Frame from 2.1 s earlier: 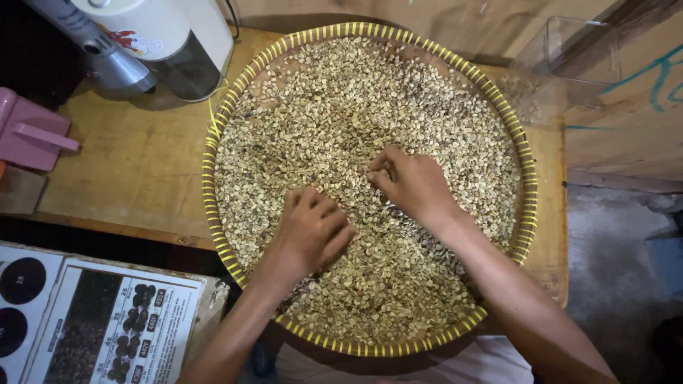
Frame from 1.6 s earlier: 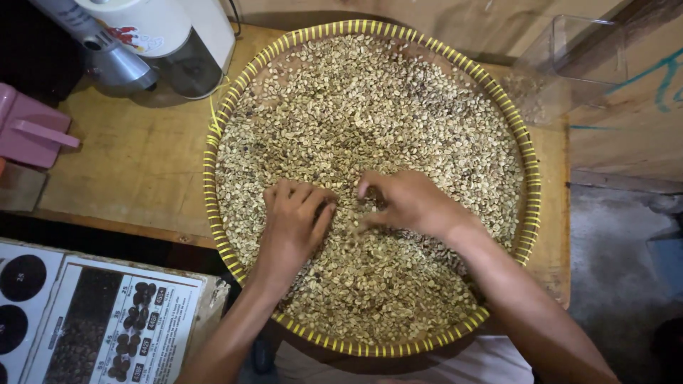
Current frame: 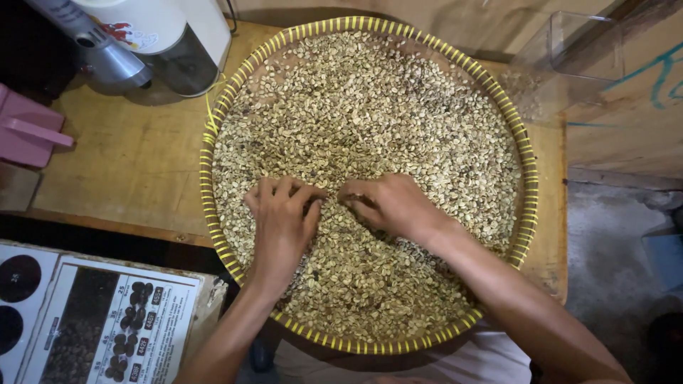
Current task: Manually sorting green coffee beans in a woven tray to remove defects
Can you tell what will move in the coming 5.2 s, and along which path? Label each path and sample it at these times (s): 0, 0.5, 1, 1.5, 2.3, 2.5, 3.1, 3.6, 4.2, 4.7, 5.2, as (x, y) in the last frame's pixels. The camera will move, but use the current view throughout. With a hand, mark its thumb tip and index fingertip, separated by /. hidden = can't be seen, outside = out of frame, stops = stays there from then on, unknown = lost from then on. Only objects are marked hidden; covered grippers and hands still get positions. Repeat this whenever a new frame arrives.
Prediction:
left hand: (316, 207)/(322, 205) (316, 206)/(322, 205) (321, 205)/(323, 196) (327, 209)/(328, 190) (328, 207)/(325, 196) (351, 223)/(354, 213) (340, 212)/(338, 199) (326, 208)/(330, 204) (349, 225)/(343, 215) (348, 220)/(342, 211) (332, 208)/(338, 200)
right hand: (351, 211)/(346, 208) (344, 216)/(340, 210) (374, 158)/(372, 165) (351, 186)/(347, 185) (368, 169)/(359, 173) (373, 160)/(371, 171) (363, 190)/(358, 194) (368, 225)/(356, 211) (373, 188)/(366, 182) (373, 178)/(369, 196) (367, 188)/(378, 204)

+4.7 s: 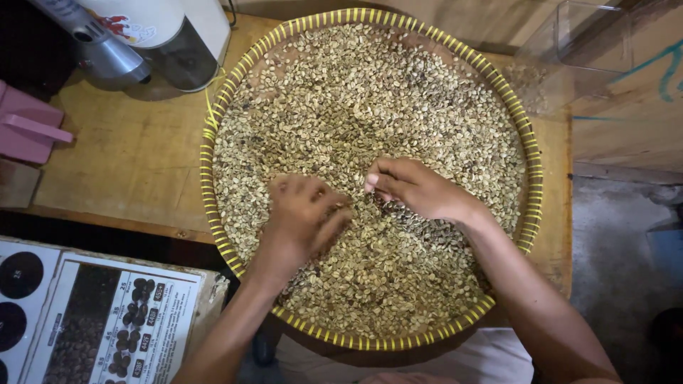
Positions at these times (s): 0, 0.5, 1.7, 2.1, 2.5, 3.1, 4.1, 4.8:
small handful of defective coffee beans: hidden hidden hidden hidden hidden hidden (358, 191) (364, 205)
left hand: (349, 217)/(343, 209) (333, 205)/(339, 197) (317, 199)/(322, 185) (319, 199)/(322, 189) (318, 196)/(322, 190) (325, 202)/(329, 196) (338, 202)/(344, 202) (337, 204)/(340, 195)
right hand: (374, 175)/(370, 192) (368, 184)/(379, 201) (357, 195)/(351, 194) (348, 230)/(344, 224) (349, 228)/(349, 231) (350, 225)/(353, 225) (350, 209)/(348, 200) (356, 172)/(336, 193)

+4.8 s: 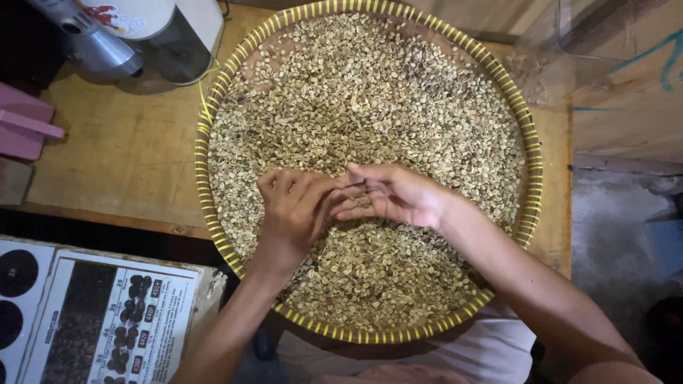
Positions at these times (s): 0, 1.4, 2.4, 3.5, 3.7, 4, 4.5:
left hand: (334, 198)/(337, 189) (299, 185)/(313, 165) (327, 206)/(320, 189) (341, 210)/(343, 194) (345, 217)/(345, 207) (335, 208)/(335, 204) (337, 206)/(335, 204)
right hand: (353, 166)/(333, 188) (374, 157)/(354, 156) (350, 206)/(371, 191) (374, 173)/(366, 172) (384, 161)/(378, 153) (384, 193)/(376, 184) (381, 201)/(368, 188)

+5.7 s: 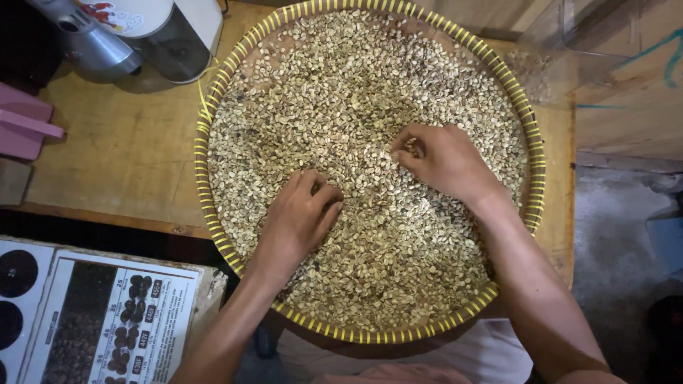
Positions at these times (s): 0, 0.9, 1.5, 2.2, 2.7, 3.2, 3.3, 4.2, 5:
left hand: (340, 206)/(338, 203) (339, 207)/(339, 202) (339, 206)/(339, 203) (351, 209)/(343, 205) (357, 218)/(349, 213) (361, 222)/(363, 217) (348, 214)/(344, 209) (334, 203)/(334, 202) (334, 204)/(334, 202)
right hand: (396, 160)/(392, 154) (380, 197)/(372, 183) (367, 204)/(367, 188) (395, 145)/(396, 167) (377, 200)/(400, 202) (377, 160)/(401, 174) (388, 148)/(392, 171) (362, 201)/(351, 193) (360, 208)/(356, 201)

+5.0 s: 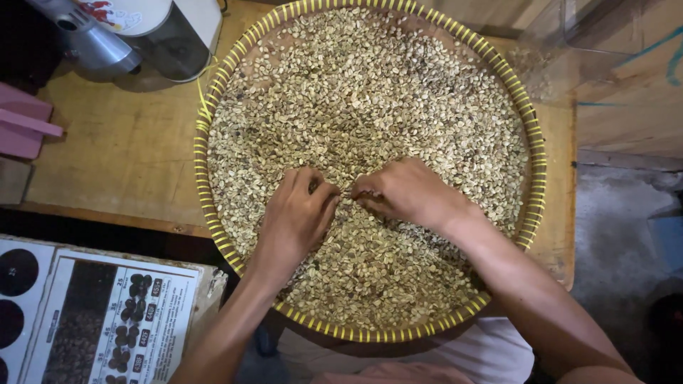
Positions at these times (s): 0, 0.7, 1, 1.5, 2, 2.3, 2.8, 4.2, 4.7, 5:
small handful of defective coffee beans: hidden hidden hidden (395, 171) (379, 185) (370, 191) hidden hidden hidden hidden
left hand: (334, 202)/(334, 200) (342, 216)/(342, 211) (344, 215)/(344, 210) (346, 204)/(342, 203) (333, 195)/(334, 187) (337, 200)/(338, 187) (327, 189)/(332, 174) (311, 186)/(323, 178) (329, 189)/(329, 180) (329, 188)/(329, 180)
right hand: (359, 206)/(355, 200) (367, 205)/(365, 201) (375, 168)/(367, 172) (385, 158)/(364, 159) (369, 171)/(345, 177) (368, 180)/(344, 186) (386, 134)/(380, 142) (383, 160)/(390, 160) (382, 192)/(375, 181) (384, 195)/(374, 180)

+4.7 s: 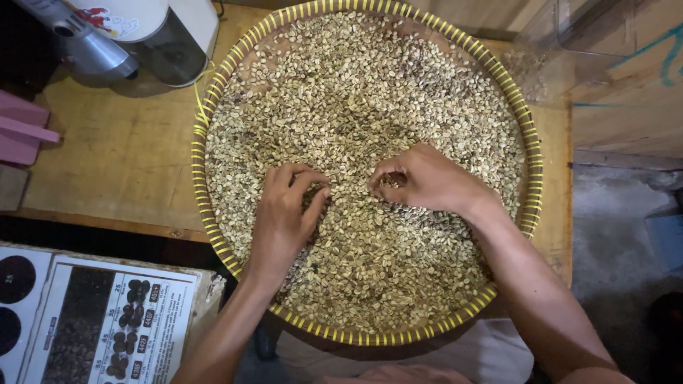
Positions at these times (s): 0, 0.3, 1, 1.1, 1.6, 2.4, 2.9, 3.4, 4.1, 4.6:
left hand: (325, 194)/(325, 185) (325, 192)/(325, 185) (326, 193)/(326, 184) (325, 194)/(325, 185) (334, 198)/(334, 188) (332, 193)/(327, 175) (332, 199)/(328, 177) (329, 194)/(326, 177) (321, 186)/(325, 178) (346, 217)/(347, 188)
right hand: (378, 196)/(372, 185) (380, 199)/(371, 185) (375, 202)/(364, 190) (374, 203)/(365, 193) (374, 182)/(367, 197) (417, 106)/(427, 132) (395, 155)/(410, 172) (347, 196)/(368, 213) (380, 152)/(367, 161) (368, 195)/(381, 182)

